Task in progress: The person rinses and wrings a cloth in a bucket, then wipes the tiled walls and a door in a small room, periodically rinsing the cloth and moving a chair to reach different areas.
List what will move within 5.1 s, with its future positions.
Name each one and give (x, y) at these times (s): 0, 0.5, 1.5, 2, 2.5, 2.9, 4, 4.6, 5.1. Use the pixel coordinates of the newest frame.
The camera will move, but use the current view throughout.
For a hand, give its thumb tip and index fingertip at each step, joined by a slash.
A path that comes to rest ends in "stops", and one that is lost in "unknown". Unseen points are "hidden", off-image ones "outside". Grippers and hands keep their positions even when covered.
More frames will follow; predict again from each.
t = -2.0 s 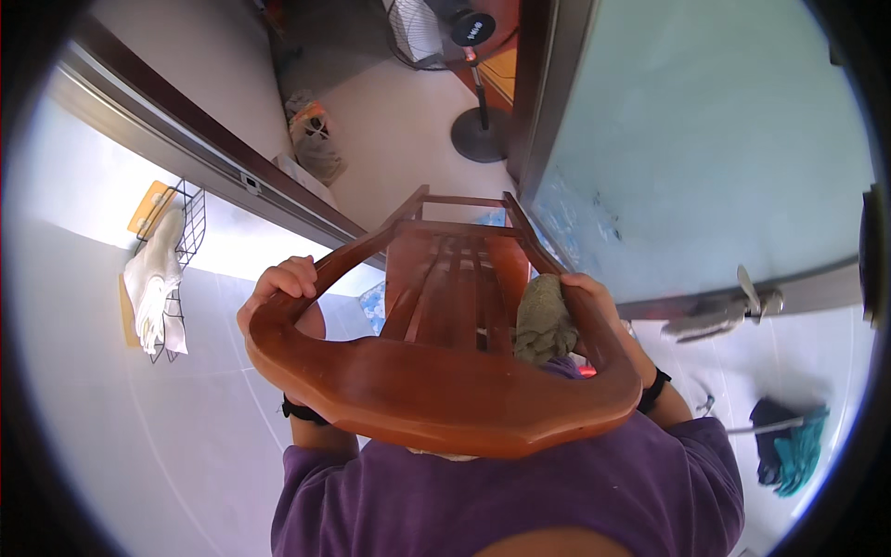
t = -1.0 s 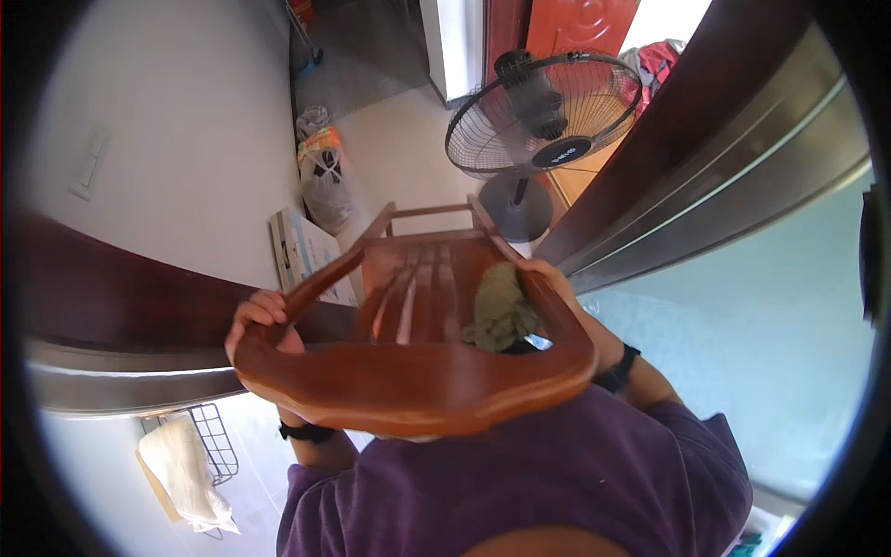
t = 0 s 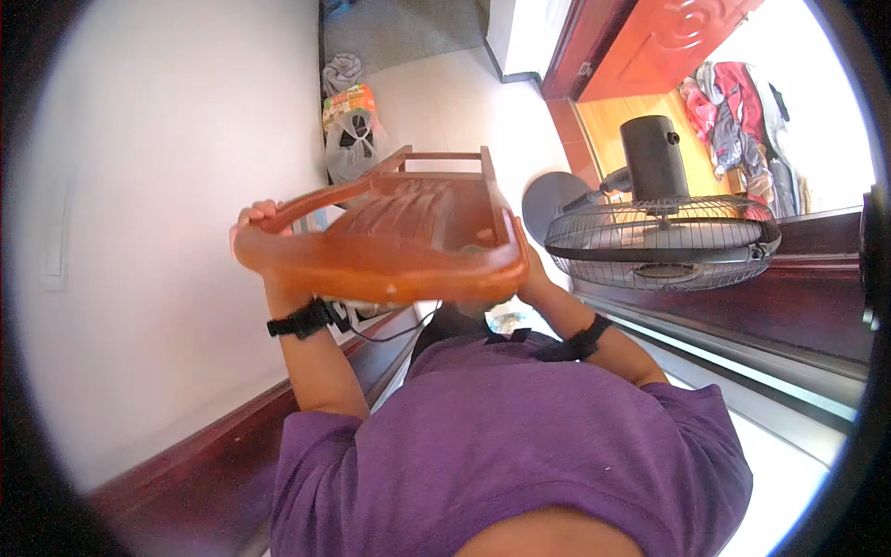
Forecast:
wooden chair: (411, 223) (391, 44) (555, 364) stops
olive green cloth: (484, 295) (556, 318) (590, 411) (609, 460) (673, 461) (773, 380) (663, 378) (627, 492) (614, 505)
frosted glass door: (787, 480) (787, 480) (787, 480) (787, 480) (787, 480) (787, 480) (787, 480) (787, 480) (744, 447)
left hand: (245, 212)/(254, 211) (274, 54)/(289, 42) (427, 206)/(426, 211) (590, 404)/(592, 396) (671, 451)/(707, 445) (752, 384)/(770, 394) (656, 376)/(676, 372) (631, 491)/(644, 479) (611, 506)/(624, 495)
right hand: (512, 221)/(486, 232) (564, 321)/(567, 301) (594, 417)/(604, 422) (610, 467)/(612, 468) (618, 502)/(625, 496) (598, 513)/(599, 511) (585, 549)/(585, 547) outside (700, 549)/(708, 540)

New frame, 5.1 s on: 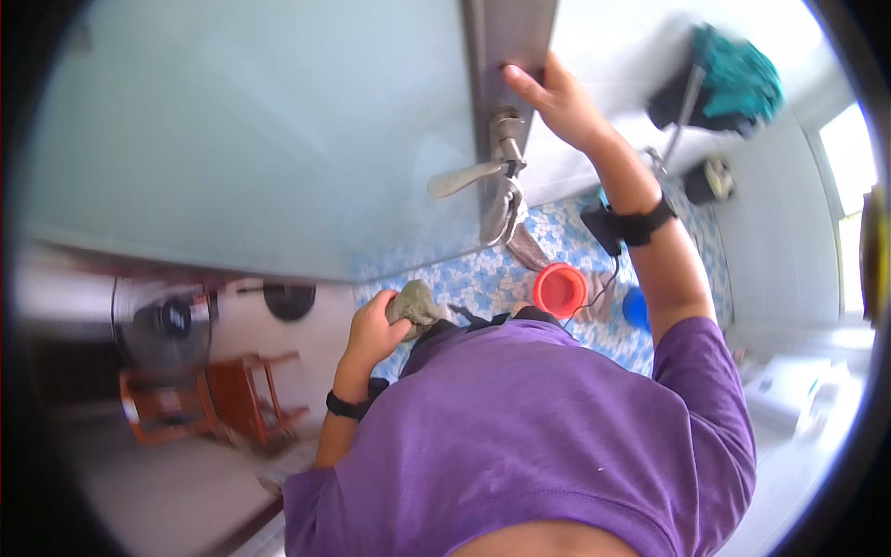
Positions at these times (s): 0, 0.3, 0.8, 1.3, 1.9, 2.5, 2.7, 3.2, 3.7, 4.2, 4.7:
olive green cloth: (416, 306) (465, 336) (498, 381) (550, 375) outside (394, 177) (318, 174) (237, 221) (365, 240) (356, 243) (490, 209)
frosted glass door: (278, 139) (308, 178) (245, 196) (166, 374) (244, 434) (224, 410) (216, 406) (275, 414) (329, 435) (343, 431) (339, 422)
left hand: (408, 316)/(400, 293) (460, 351)/(444, 330) (500, 392)/(479, 375) (533, 431)/(524, 395) (436, 459)/(410, 457) (424, 481)/(411, 488) (424, 484)/(413, 490) (477, 530)/(468, 531) (449, 531)/(437, 539) (439, 525)/(427, 533) (418, 537)/(406, 541)
right hand: (509, 71)/(513, 53) (499, 92)/(505, 76) (537, 265)/(531, 221) (557, 364)/(528, 351) outside (387, 165)/(376, 155) (314, 161)/(307, 145) (244, 232)/(231, 215) (364, 255)/(364, 252) (363, 256)/(362, 253) (487, 221)/(488, 218)

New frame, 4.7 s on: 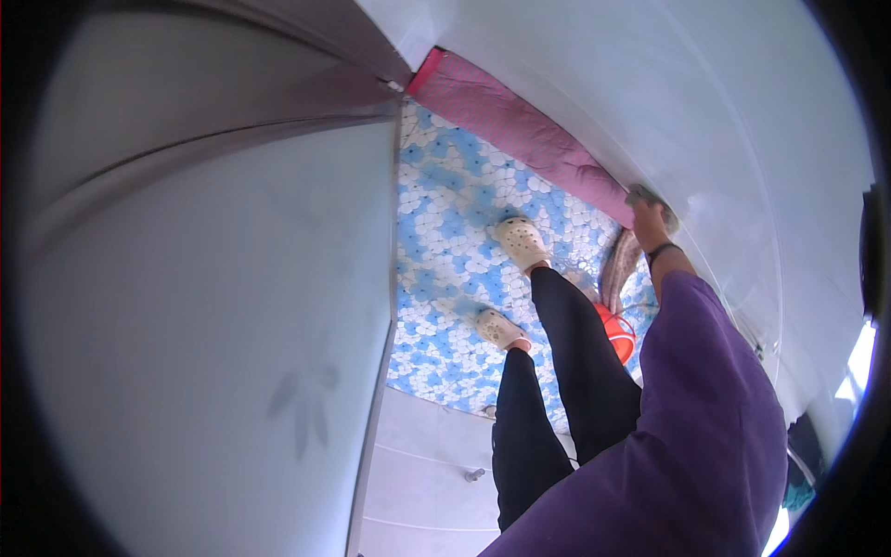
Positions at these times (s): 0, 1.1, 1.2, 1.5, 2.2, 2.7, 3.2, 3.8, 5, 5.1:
olive green cloth: (651, 206) (600, 201) (570, 177) (391, 43) (395, 96) (655, 221) (706, 238) (805, 394) (640, 437) (634, 446)
frosted glass door: (237, 327) (207, 337) (203, 344) (226, 362) (241, 336) (231, 319) (172, 367) (138, 485) hidden hidden
left hand: outside outside outside outside outside outside (293, 553)/(293, 546) (312, 526)/(297, 512) outside unknown
right hand: (635, 213)/(637, 207) (628, 219)/(627, 192) (601, 201)/(600, 167) (383, 61)/(386, 44) (397, 91)/(398, 79) (660, 236)/(671, 238) (717, 240)/(718, 236) (812, 395)/(817, 389) (652, 439)/(651, 433) (646, 445)/(644, 440)

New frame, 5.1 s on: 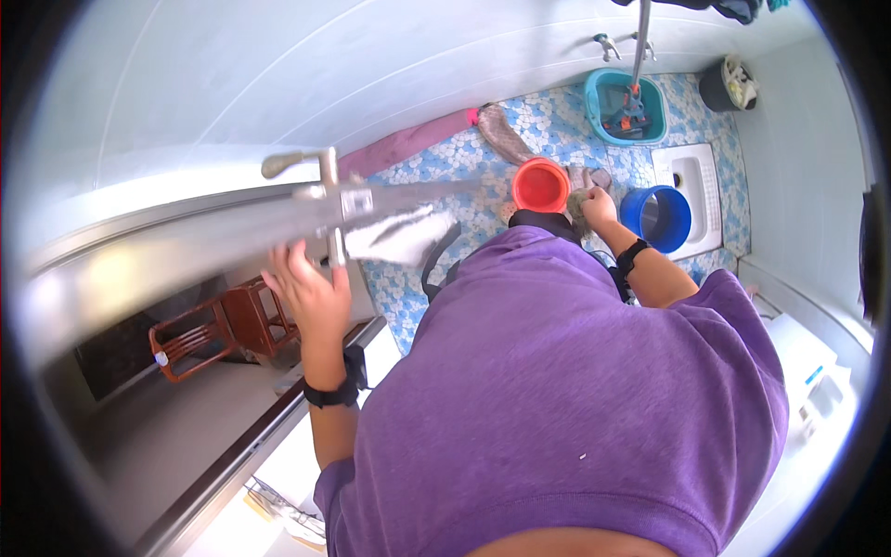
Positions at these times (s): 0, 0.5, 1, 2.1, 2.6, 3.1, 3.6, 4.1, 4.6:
olive green cloth: (578, 207) (593, 229) (585, 259) (541, 329) (549, 324) (568, 318) (622, 234) (607, 171) (671, 220)
frosted glass door: (209, 244) (214, 124) (198, 110) stops
left hand: (332, 258)/(305, 237) (306, 100)/(285, 82) (317, 86)/(291, 63) (406, 117)/(407, 119) (375, 102)/(378, 100) (454, 133)/(455, 133) (583, 216)/(600, 198) (615, 152)/(608, 144) (665, 207)/(677, 197)
right hand: (586, 196)/(586, 196) (603, 219)/(603, 219) (593, 254)/(595, 253) (546, 338)/(552, 344) (549, 342)/(555, 343) (587, 315)/(589, 319) (621, 264)/(631, 262) (642, 269)/(650, 269) (678, 307)/(675, 304)

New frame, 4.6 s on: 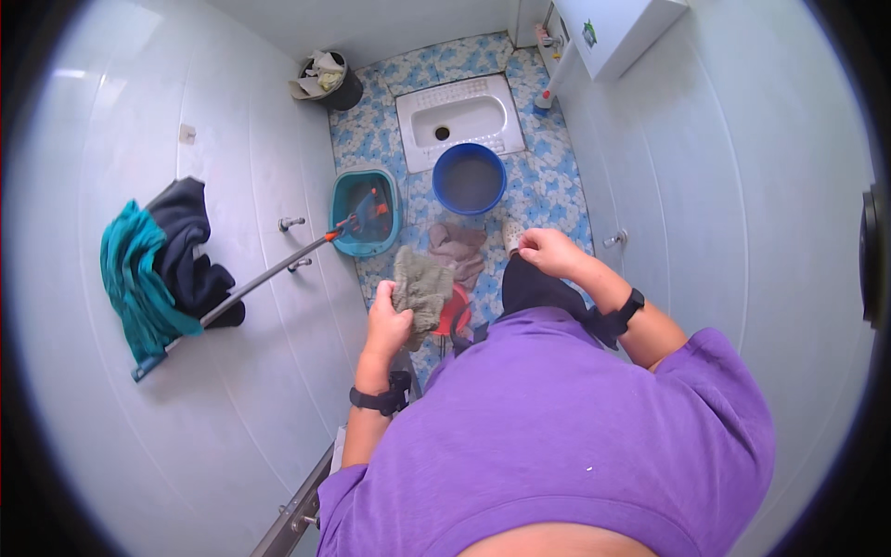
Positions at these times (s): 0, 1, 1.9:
olive green cloth: (422, 290) (472, 178) (475, 175)
left hand: (408, 304)/(399, 284) (470, 195)/(470, 193) (469, 165)/(461, 157)
right hand: (525, 250)/(524, 247) (550, 218)/(549, 219) (487, 170)/(481, 172)

